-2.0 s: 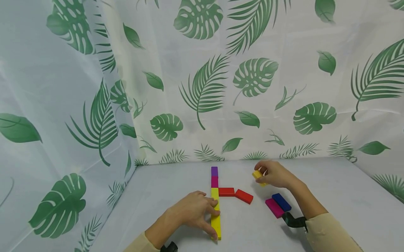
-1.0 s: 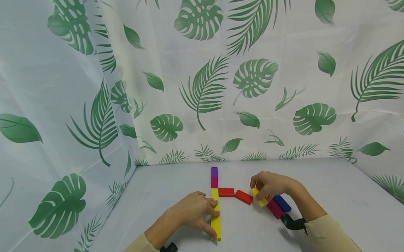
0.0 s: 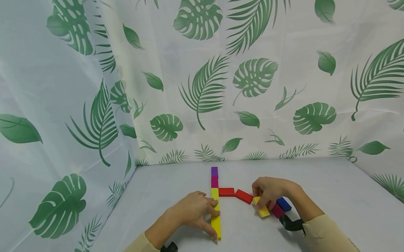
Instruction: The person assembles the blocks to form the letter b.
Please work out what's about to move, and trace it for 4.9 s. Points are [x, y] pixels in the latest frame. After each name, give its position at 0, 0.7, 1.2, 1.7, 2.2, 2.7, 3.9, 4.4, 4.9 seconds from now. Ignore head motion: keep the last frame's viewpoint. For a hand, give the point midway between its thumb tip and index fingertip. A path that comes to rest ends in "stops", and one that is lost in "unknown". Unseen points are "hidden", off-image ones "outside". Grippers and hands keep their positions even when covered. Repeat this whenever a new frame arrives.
right hand: [262, 203] [262, 206] [266, 210] [266, 210] [265, 211] [264, 211] [263, 211] [260, 199] [264, 193]

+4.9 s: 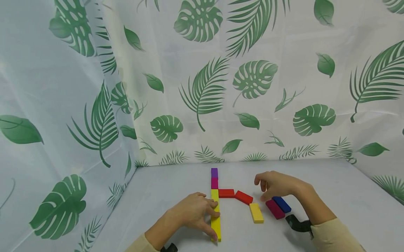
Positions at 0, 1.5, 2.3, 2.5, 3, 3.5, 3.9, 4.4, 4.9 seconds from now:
blue block: [282, 204] [282, 204] [282, 204] [282, 202] [281, 201] [280, 196] [275, 190] [261, 190] [255, 193]
right hand: [264, 194] [278, 195] [280, 198] [281, 197] [281, 198] [280, 195] [275, 190] [262, 190] [255, 193]

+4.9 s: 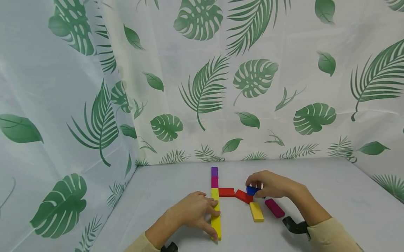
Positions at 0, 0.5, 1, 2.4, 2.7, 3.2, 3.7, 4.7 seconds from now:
blue block: [255, 192] [253, 196] [251, 202] [250, 218] [249, 221] [248, 223] [251, 228] [249, 227]
right hand: [255, 192] [252, 196] [250, 201] [249, 217] [248, 219] [247, 222] [248, 226] [247, 227]

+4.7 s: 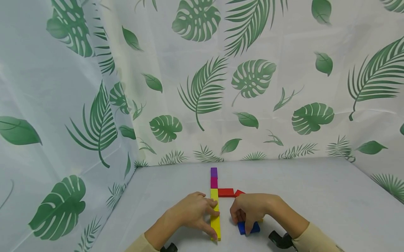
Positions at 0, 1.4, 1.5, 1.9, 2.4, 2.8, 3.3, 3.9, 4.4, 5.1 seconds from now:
right hand: [246, 227] [249, 229] [249, 230] [249, 230] [246, 216] [250, 197] [260, 193] [269, 199] stops

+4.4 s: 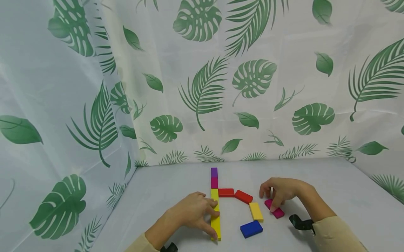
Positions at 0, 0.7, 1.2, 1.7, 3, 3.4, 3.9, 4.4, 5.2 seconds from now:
magenta block: [275, 208] [272, 205] [271, 201] [272, 199] [244, 192] [238, 197] [232, 206] [230, 211] [229, 221]
right hand: [272, 203] [272, 201] [272, 199] [272, 197] [245, 191] [239, 196] [233, 204] [231, 208] [230, 219]

